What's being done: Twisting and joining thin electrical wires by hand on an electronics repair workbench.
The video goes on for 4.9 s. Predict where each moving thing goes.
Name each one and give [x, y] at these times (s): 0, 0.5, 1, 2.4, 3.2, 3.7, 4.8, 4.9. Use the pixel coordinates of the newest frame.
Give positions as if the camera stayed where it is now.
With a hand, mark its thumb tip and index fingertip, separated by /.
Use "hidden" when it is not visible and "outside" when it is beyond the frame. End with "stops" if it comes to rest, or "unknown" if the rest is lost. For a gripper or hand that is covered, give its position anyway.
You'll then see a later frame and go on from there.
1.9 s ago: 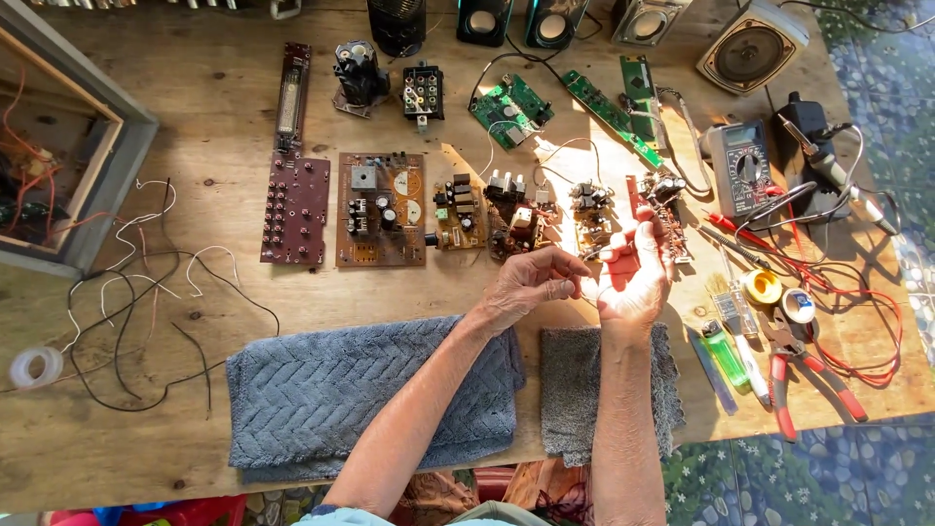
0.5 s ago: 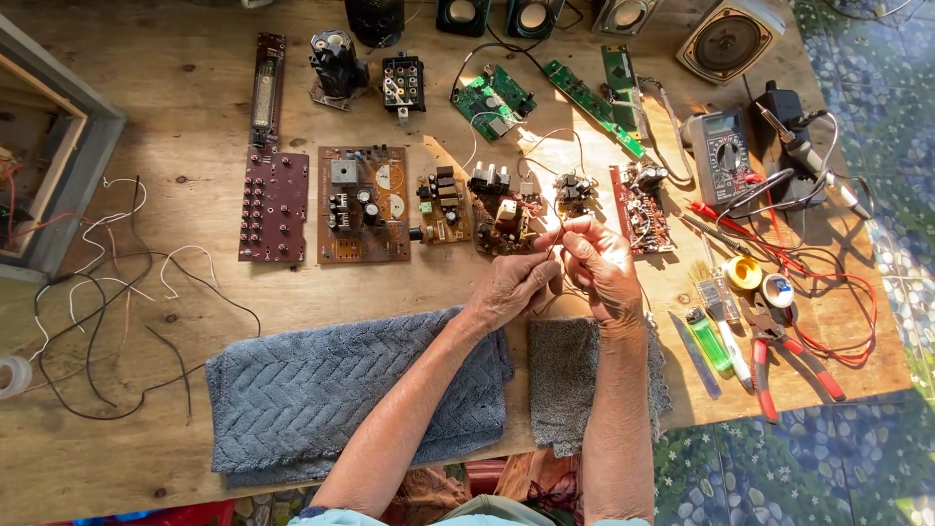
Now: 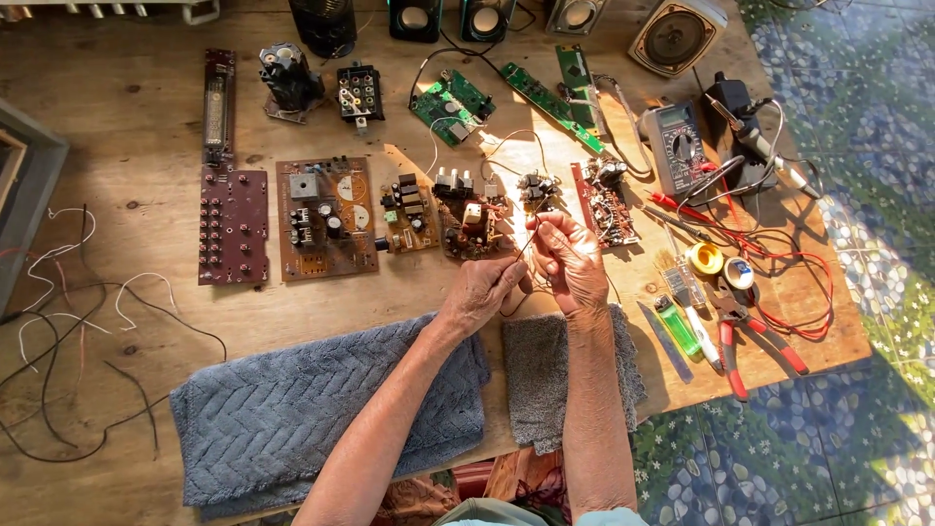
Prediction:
thin black wire: [514, 304] [513, 306] [515, 305] [489, 328] [489, 328] [497, 327] stops
left hand: [519, 257]/[516, 290] [523, 258]/[523, 284] [523, 261]/[531, 280] [489, 233]/[492, 229] [489, 235]/[489, 235] [513, 247]/[506, 228] [508, 249]/[506, 243] [507, 248]/[504, 245]
right hand: [543, 222]/[534, 220] [542, 224]/[537, 222] [565, 214]/[557, 218] [497, 246]/[501, 245] [488, 250]/[494, 248] [504, 240]/[507, 236] stops

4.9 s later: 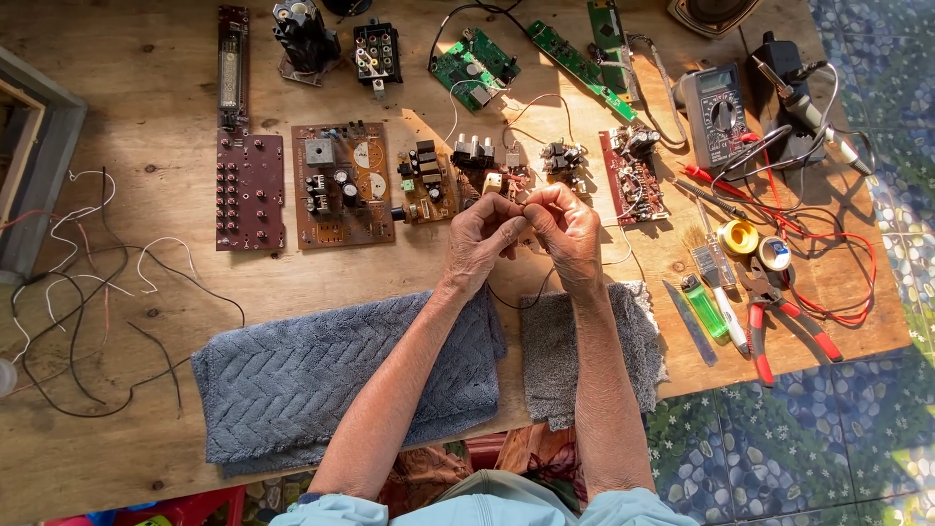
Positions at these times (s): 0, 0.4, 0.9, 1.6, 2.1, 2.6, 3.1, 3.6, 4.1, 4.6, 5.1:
left hand: [528, 220]/[524, 216] [531, 223]/[532, 217] [508, 203]/[511, 203] [522, 214]/[520, 210] [520, 214]/[520, 211] [524, 216]/[525, 212] [526, 216]/[525, 213] [522, 211]/[521, 208] [514, 209]/[517, 204] [517, 209]/[518, 208] [523, 213]/[522, 211]
right hand: [524, 205]/[527, 205] [540, 194]/[538, 195] [601, 180]/[595, 179] [526, 205]/[531, 202] [523, 205]/[527, 199] [522, 206]/[529, 205] [523, 205]/[532, 207] [528, 200]/[539, 202] [542, 190]/[546, 192] [529, 200]/[529, 192] [523, 201]/[520, 198]

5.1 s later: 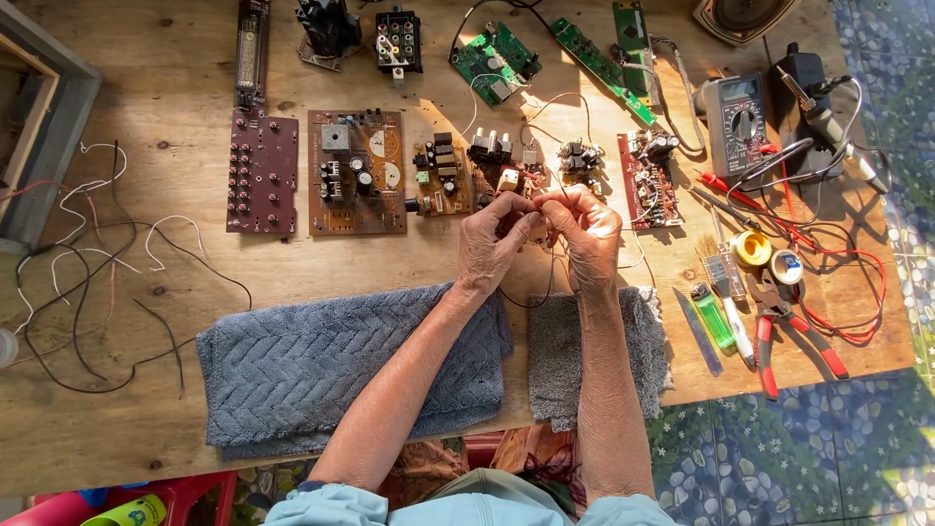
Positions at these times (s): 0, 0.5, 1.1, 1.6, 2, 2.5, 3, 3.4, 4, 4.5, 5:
thin black wire: [533, 305] [532, 307] [536, 311] [542, 290] [534, 290] [523, 279] stops
left hand: [540, 212]/[538, 210] [542, 214]/[542, 214] [543, 222]/[555, 205] [537, 217]/[552, 211] [517, 203]/[530, 199] [479, 185]/[488, 177] stops
right hand: [540, 199]/[538, 197] [540, 202]/[542, 200] [565, 192]/[565, 196] [564, 193]/[564, 196] [584, 192]/[585, 177] [620, 185]/[614, 177] [566, 189]/[560, 187] [564, 188]/[567, 183] [579, 185]/[579, 181] [538, 202]/[543, 199] [537, 201]/[538, 202]

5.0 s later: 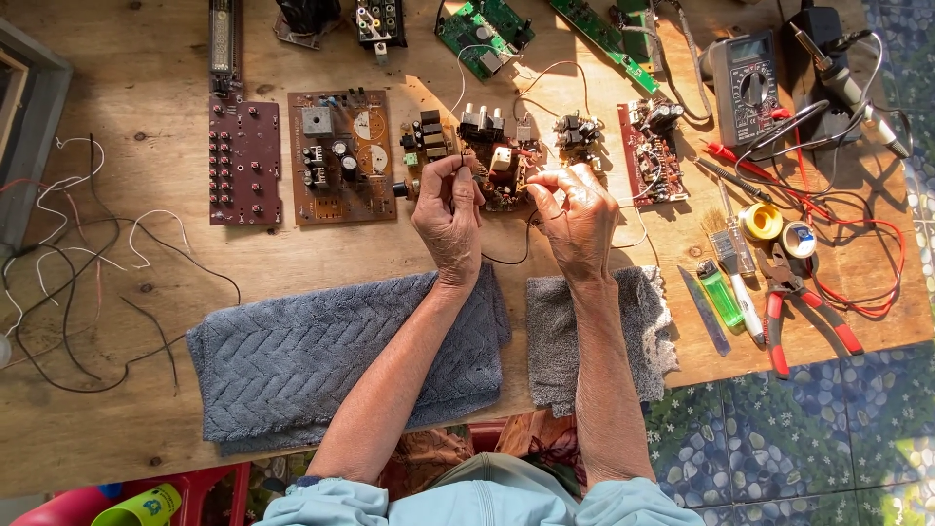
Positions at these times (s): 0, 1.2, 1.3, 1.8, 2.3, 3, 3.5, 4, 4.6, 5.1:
thin black wire: [517, 262] [521, 254] [523, 253] [522, 260] [537, 249] [517, 250] [497, 245] [479, 274] [470, 292] [464, 292]
left hand: [462, 166]/[471, 158] [470, 167]/[477, 161] [470, 168]/[477, 160] [454, 164]/[461, 155] [451, 160]/[460, 153] [407, 154]/[412, 145] [375, 140]/[367, 119] [357, 142]/[343, 119] [355, 137]/[334, 117] [368, 151]/[334, 127]
right hand: [530, 180]/[532, 181] [539, 183]/[550, 169] [535, 183]/[546, 171] [579, 164]/[583, 159] [685, 165]/[675, 162] [626, 154]/[619, 155] [582, 163]/[581, 164] [529, 180]/[533, 177] [515, 178]/[518, 176] [514, 180]/[517, 176]

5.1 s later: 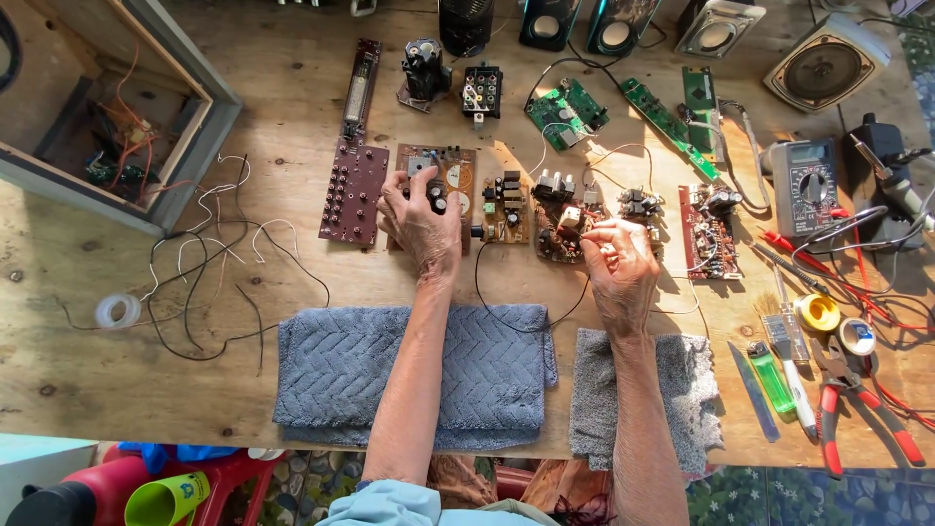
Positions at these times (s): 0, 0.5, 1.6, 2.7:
left hand: [456, 197]/[434, 174] [445, 195]/[426, 172] [514, 212]/[513, 190] [551, 216]/[553, 211]

